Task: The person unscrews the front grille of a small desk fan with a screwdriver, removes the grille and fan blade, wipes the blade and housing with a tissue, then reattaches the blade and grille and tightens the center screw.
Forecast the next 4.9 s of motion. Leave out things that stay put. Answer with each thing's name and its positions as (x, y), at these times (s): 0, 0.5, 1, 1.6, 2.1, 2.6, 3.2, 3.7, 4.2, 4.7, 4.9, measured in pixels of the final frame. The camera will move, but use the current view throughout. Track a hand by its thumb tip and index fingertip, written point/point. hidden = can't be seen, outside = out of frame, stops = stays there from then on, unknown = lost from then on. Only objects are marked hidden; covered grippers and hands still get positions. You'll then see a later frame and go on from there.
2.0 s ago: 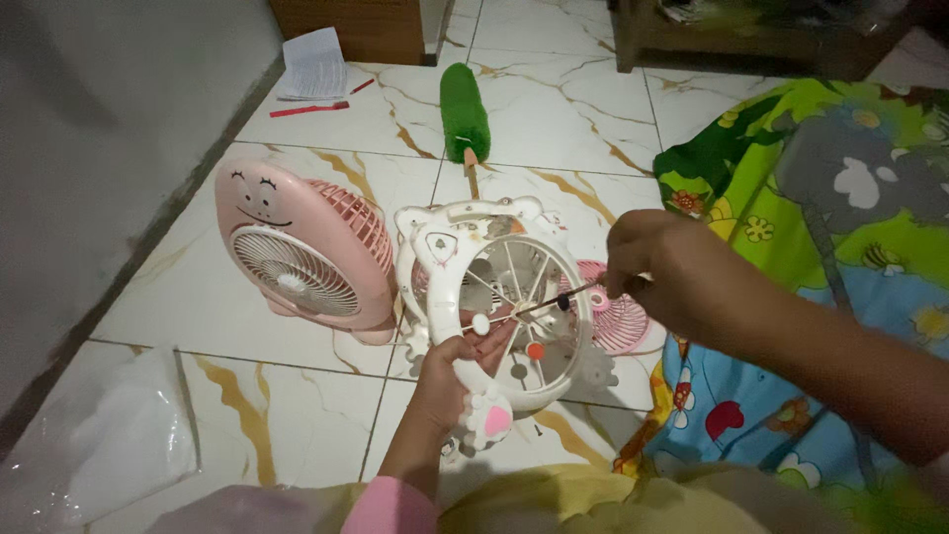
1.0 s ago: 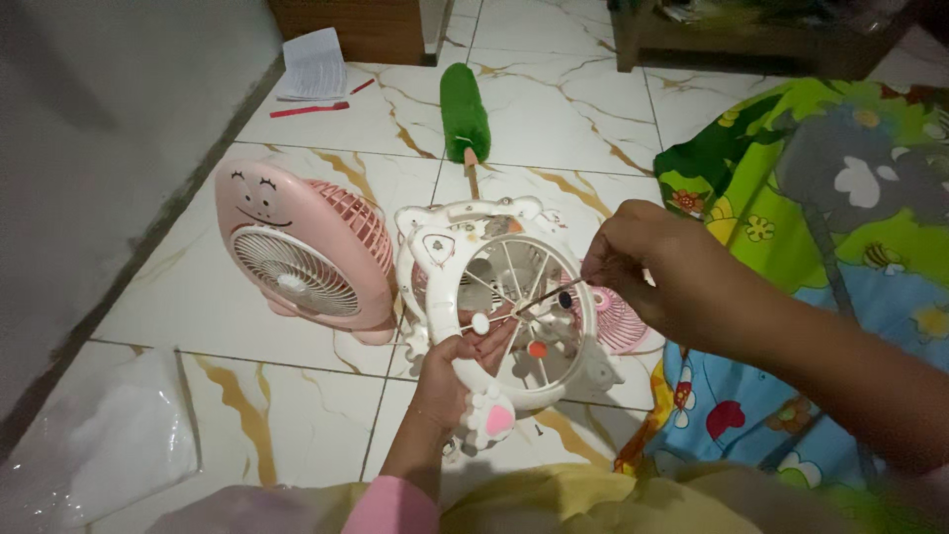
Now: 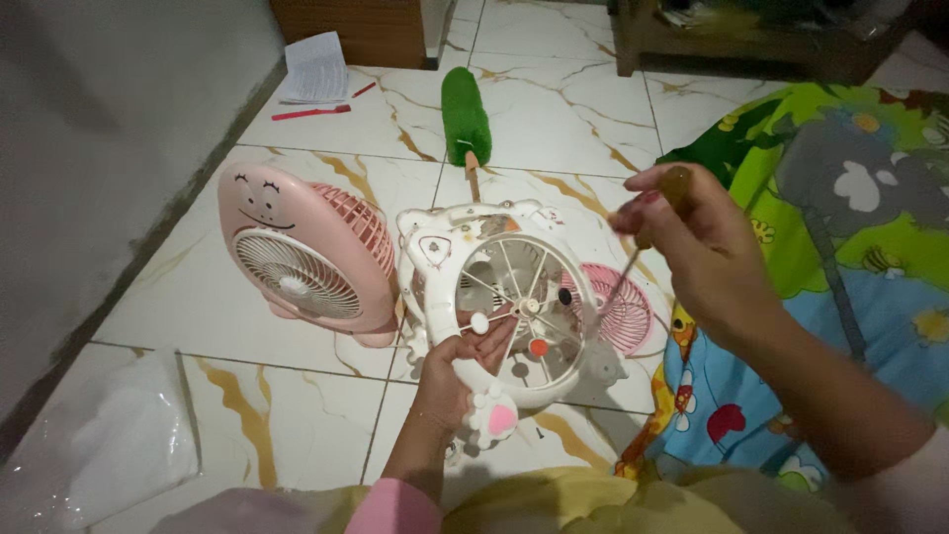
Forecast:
white front fan grille with paw decoration: (515, 313) (515, 312) (515, 314) (520, 315) (517, 313) (519, 314) (516, 311) (512, 304) (534, 302) (611, 303) (609, 302)
yellow-handled screwdriver: (641, 246) (627, 319) (542, 314) (633, 324) (632, 320) (551, 302) (568, 305) (581, 307) (622, 292) (684, 305) (674, 306)
left hand: (471, 353)/(475, 315) (473, 349)/(476, 311) (474, 349)/(478, 313) (478, 353)/(485, 315) (478, 352)/(482, 316) (475, 352)/(480, 316) (469, 348)/(476, 316) (463, 345)/(474, 309) (484, 329)/(493, 308) (560, 298)/(568, 298) (563, 289)/(563, 303)
right hand: (653, 205)/(634, 191) (528, 320)/(528, 313) (531, 335)/(528, 307) (528, 322)/(532, 306) (540, 313)/(533, 310) (552, 317)/(540, 311) (577, 305)/(575, 296) (568, 320)/(563, 306) (600, 296)/(602, 290) (659, 303)/(656, 310) (654, 307)/(655, 320)

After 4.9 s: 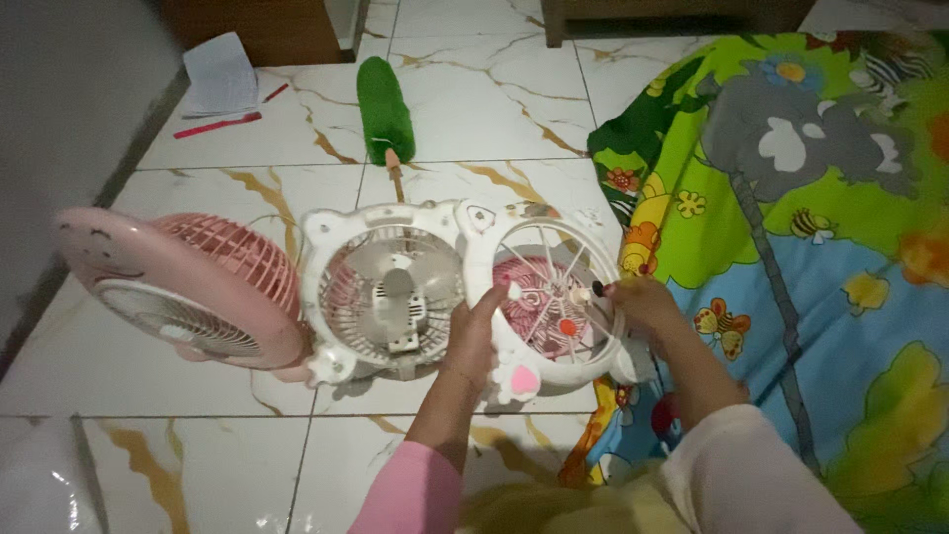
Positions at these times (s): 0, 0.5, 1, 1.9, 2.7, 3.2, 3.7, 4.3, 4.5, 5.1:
white front fan grille with paw decoration: (549, 297) (532, 307) (530, 317) (530, 318) (536, 317) (536, 317) (536, 317) (536, 317) hidden hidden
yellow-handled screwdriver: (626, 285) (594, 294) (586, 294) (554, 300) (496, 321) (530, 318) hidden hidden hidden hidden
white desk fan body with blade: (390, 292) (390, 292) (390, 292) (390, 292) (362, 273) (381, 296) (388, 302) stops
clear plastic tissue bag: (37, 482) (37, 482) (37, 482) (37, 482) (37, 482) (37, 482) (37, 482) (37, 482) (55, 517) (41, 516)
left hand: (503, 288)/(509, 301) (473, 289)/(451, 276) (474, 308)/(455, 288) (521, 322)/(525, 298) (425, 339)/(414, 319) (427, 353)/(438, 346) (422, 324)/(412, 303) outside outside outside
right hand: (606, 289)/(609, 301) (573, 307)/(584, 314) (567, 305)/(575, 302) (544, 314)/(549, 310) (524, 263)/(512, 283) (538, 299)/(543, 290) (480, 288)/(486, 278) (89, 428)/(89, 412) outside outside

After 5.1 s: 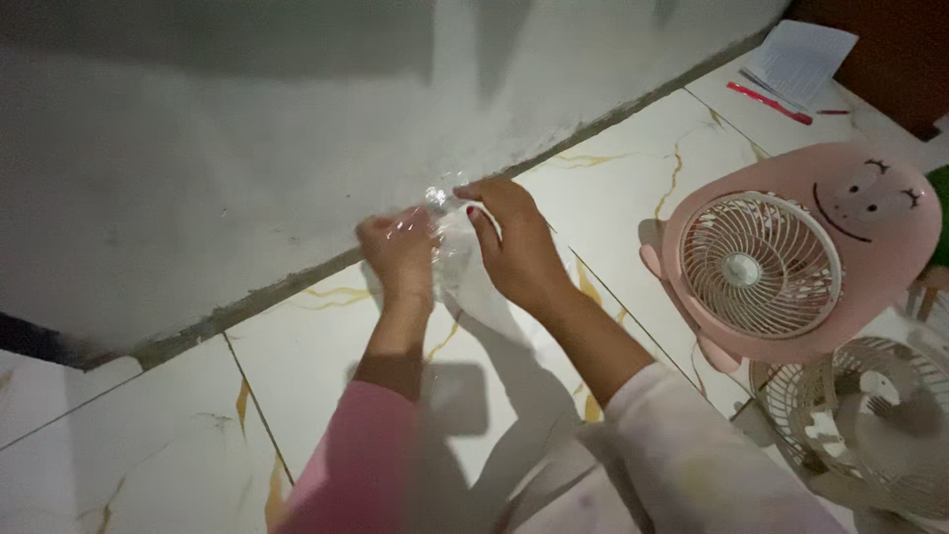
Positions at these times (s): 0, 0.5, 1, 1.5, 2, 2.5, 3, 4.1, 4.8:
clear plastic tissue bag: (445, 245) (549, 312) (564, 321) (570, 319) (568, 324) (572, 323) (576, 322) (558, 305) (549, 291)
left hand: (422, 212)/(399, 216) (616, 221)/(605, 181) (524, 279)/(520, 290) (540, 270)/(530, 295) (545, 278)/(542, 290) (559, 277)/(541, 298) (549, 268)/(537, 271) (502, 276)/(517, 255) (508, 260)/(508, 264)
right hand: (472, 211)/(460, 192) (538, 304)/(541, 263) (550, 298)/(545, 307) (566, 282)/(553, 287) (564, 286)/(553, 291) (578, 285)/(566, 291) (579, 273)/(566, 287) (621, 300)/(612, 289) (657, 261)/(641, 258)

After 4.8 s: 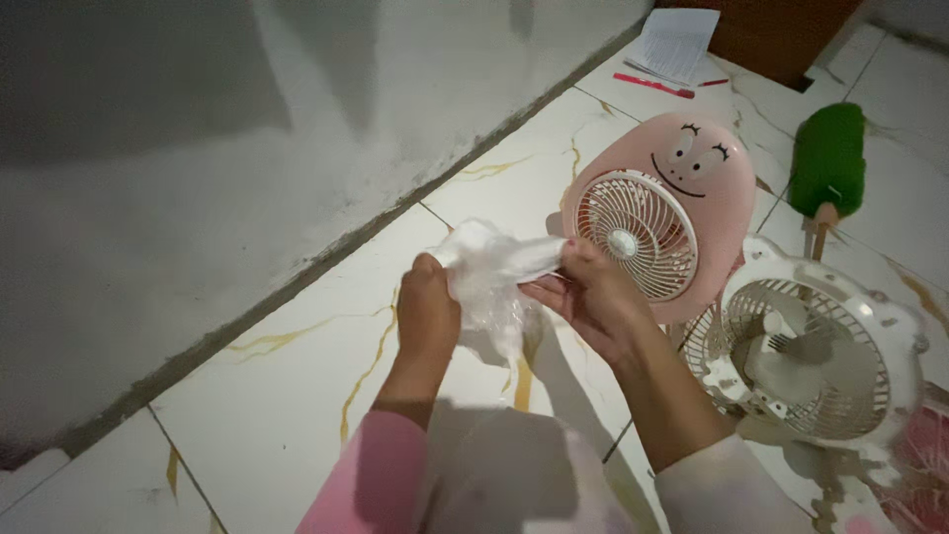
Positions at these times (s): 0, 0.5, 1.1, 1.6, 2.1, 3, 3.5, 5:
white desk fan body with blade: (801, 353) (801, 353) (801, 353) (784, 353) (754, 371) (740, 370) (736, 370) (755, 378)
clear plastic tissue bag: (482, 297) (442, 272) stops
white tissue: (531, 258) (616, 279) (826, 358) (870, 402) (815, 385) (727, 395) (738, 399) (685, 323)
left hand: (439, 276)/(440, 279) (533, 228)/(515, 217) (776, 354)/(757, 322) (755, 455)/(758, 424) (736, 462)/(715, 449) (697, 403)/(705, 403) (688, 388)/(695, 386) (650, 333)/(647, 309)
right hand: (564, 249)/(550, 249) (695, 247)/(656, 235) (871, 351)/(848, 335) (897, 391)/(875, 386) (790, 403)/(785, 413) (717, 413)/(717, 408) (743, 411)/(745, 400) (683, 350)/(687, 342)

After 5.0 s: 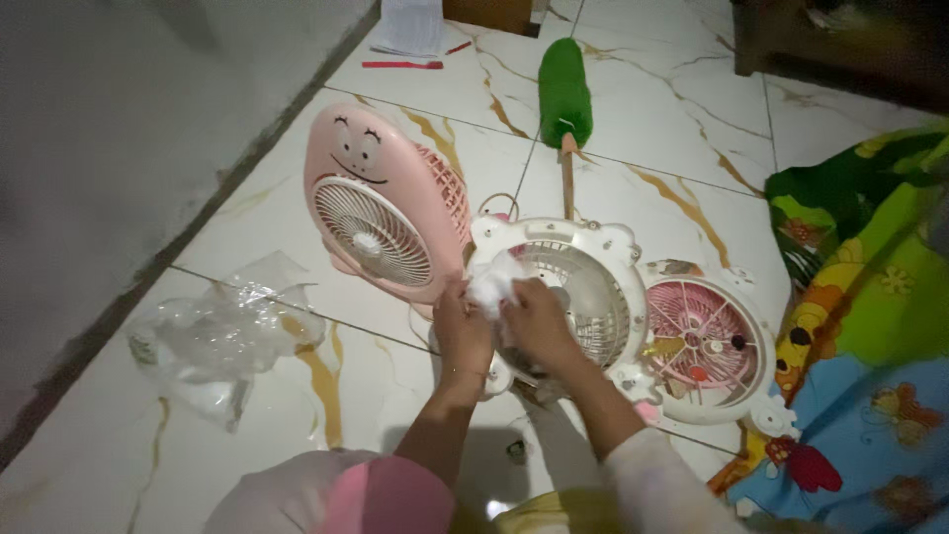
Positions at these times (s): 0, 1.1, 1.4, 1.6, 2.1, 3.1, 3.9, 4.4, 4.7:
white tissue: (495, 279) (493, 257) (526, 246) (488, 270) (534, 224) (612, 303) (559, 372) (541, 357) (572, 338)
left hand: (474, 299)/(465, 278) (477, 295)/(478, 285) (485, 292)/(490, 278) (483, 298)/(487, 285) (487, 304)/(478, 264) (497, 323)/(476, 275) (498, 324)/(477, 273) (486, 320)/(470, 273) (484, 320)/(468, 274)
right hand: (502, 303)/(504, 295) (507, 265)/(509, 262) (531, 249)/(544, 254) (495, 273)/(503, 277) (531, 248)/(535, 237) (629, 328)/(619, 321) (579, 394)/(585, 389) (549, 379)/(543, 375) (579, 334)/(577, 328)

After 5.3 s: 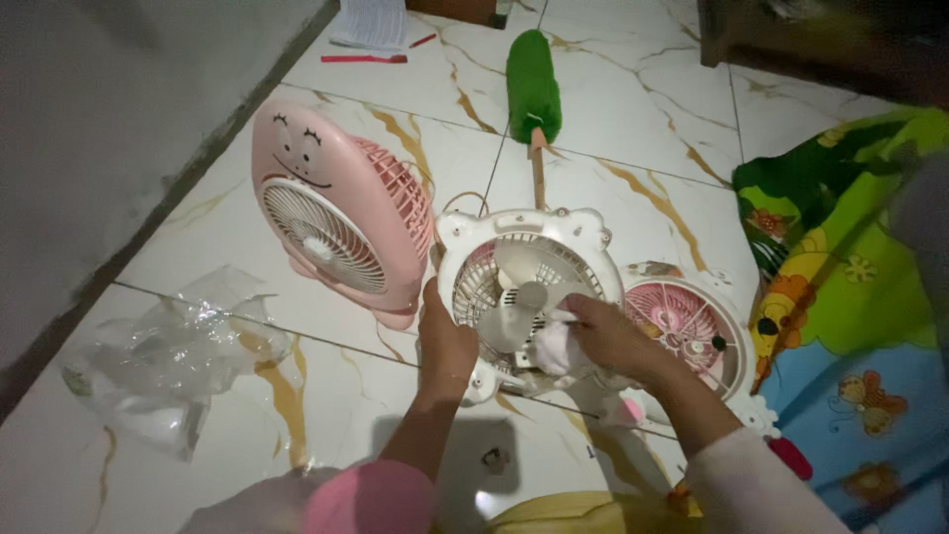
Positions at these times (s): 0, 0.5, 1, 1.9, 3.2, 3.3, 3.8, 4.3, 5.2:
white tissue: (556, 341) (521, 364) hidden hidden (471, 304) (479, 316) (526, 311) (606, 295) (600, 322)
left hand: (460, 326)/(438, 276) (459, 323)/(438, 275) (460, 326)/(438, 274) (466, 326)/(441, 276) (459, 325)/(436, 274) (461, 327)/(437, 272) (460, 321)/(435, 272) (476, 314)/(466, 266) (566, 311)/(563, 295)
right hand: (570, 327)/(555, 312) (554, 383)/(552, 375) (496, 370)/(486, 361) (488, 344)/(479, 331) (481, 342)/(488, 334) (487, 353)/(492, 350) (546, 295)/(530, 285) (630, 282)/(621, 244) (627, 280)/(606, 260)

